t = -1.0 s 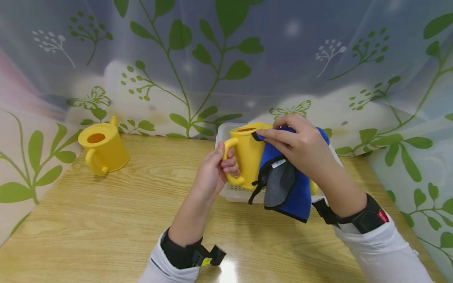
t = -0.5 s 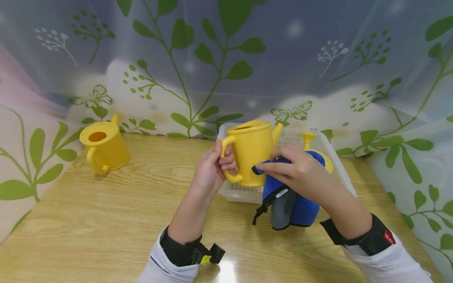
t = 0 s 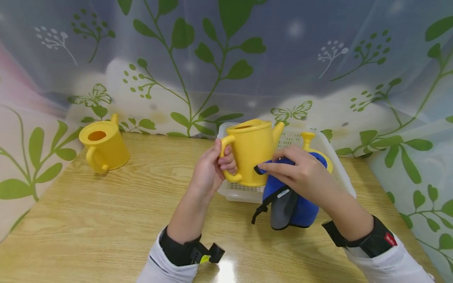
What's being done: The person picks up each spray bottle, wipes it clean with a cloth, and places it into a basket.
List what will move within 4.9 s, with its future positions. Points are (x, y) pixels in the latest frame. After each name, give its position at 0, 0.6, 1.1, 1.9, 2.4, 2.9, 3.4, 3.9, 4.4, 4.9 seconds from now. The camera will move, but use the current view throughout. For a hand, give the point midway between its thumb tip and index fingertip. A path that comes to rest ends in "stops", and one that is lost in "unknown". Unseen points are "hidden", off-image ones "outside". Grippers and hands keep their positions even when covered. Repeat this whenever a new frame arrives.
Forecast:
yellow plastic watering can: (251, 151) (252, 155) (251, 152) (249, 151) (251, 158) (247, 156) (243, 153) (245, 156) (246, 158) (242, 153)
blue and grey cloth: (291, 195) (287, 178) (288, 195) (289, 197) (286, 179) (286, 187) (285, 199) (283, 187) (282, 180) (284, 197)
left hand: (223, 147) (230, 149) (222, 146) (220, 146) (222, 147) (216, 147) (210, 145) (214, 147) (215, 147) (208, 144)
right hand: (262, 170) (268, 136) (262, 166) (264, 174) (268, 141) (261, 155) (264, 178) (263, 153) (263, 143) (263, 173)

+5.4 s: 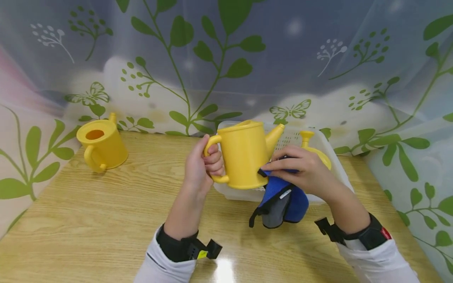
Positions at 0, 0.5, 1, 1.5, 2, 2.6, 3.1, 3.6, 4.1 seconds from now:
blue and grey cloth: (283, 197) (284, 178) (284, 180) (282, 194) (282, 196) (287, 176) (283, 180) (281, 194) (283, 189)
right hand: (266, 171) (270, 137) (269, 145) (268, 169) (269, 171) (273, 137) (270, 142) (270, 167) (272, 154)

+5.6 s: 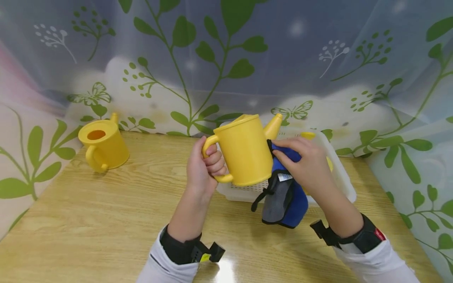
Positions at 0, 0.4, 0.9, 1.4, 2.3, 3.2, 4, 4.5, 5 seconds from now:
blue and grey cloth: (285, 187) (287, 184) (298, 175) (296, 180) (293, 182) (293, 184) (290, 187) (293, 186) (307, 180)
left hand: (208, 146) (214, 148) (214, 148) (219, 148) (233, 160) (244, 169) (247, 171) (249, 174) (250, 174)
right hand: (273, 148) (277, 142) (297, 128) (302, 142) (296, 148) (296, 148) (287, 150) (277, 149) (270, 149)

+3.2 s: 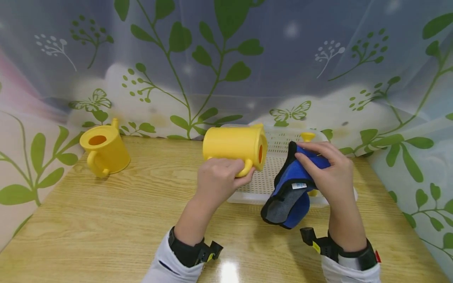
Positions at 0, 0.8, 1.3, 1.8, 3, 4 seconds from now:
yellow plastic watering can: (235, 147) (239, 149) (240, 151) (241, 152) (246, 158) (243, 165)
blue and grey cloth: (292, 185) (288, 188) (291, 187) (305, 181) (313, 181) (282, 154)
left hand: (242, 170) (245, 173) (247, 175) (249, 176) (255, 180) (263, 186)
right hand: (294, 149) (285, 151) (275, 150) (267, 150) (271, 164) (245, 151)

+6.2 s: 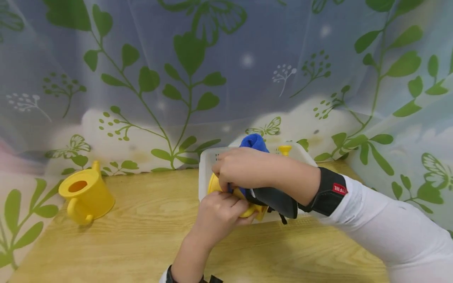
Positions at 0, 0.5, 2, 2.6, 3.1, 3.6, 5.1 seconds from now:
yellow plastic watering can: (226, 193) (224, 180) (229, 188) (229, 184) (229, 185) (233, 189) (237, 187)
blue and grey cloth: (265, 185) (278, 188) (260, 176) (279, 184) (269, 180) (257, 172) (274, 179)
left hand: (247, 209) (237, 202) (239, 207) (236, 204) (238, 206) (241, 209) (245, 212)
right hand: (233, 182) (245, 189) (221, 176) (250, 177) (236, 171) (218, 168) (238, 168)

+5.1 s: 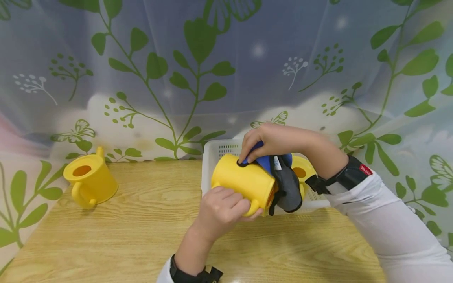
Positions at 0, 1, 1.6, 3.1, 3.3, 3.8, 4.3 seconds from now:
yellow plastic watering can: (242, 181) (240, 177) (242, 177) (237, 176) (234, 173) (243, 180) (243, 180)
blue and grey cloth: (280, 175) (286, 174) (287, 175) (288, 177) (290, 180) (288, 178) (287, 177)
left hand: (249, 206) (242, 204) (242, 205) (234, 200) (230, 197) (240, 202) (240, 203)
right hand: (244, 162) (258, 159) (258, 156) (259, 157) (264, 158) (256, 157) (252, 156)

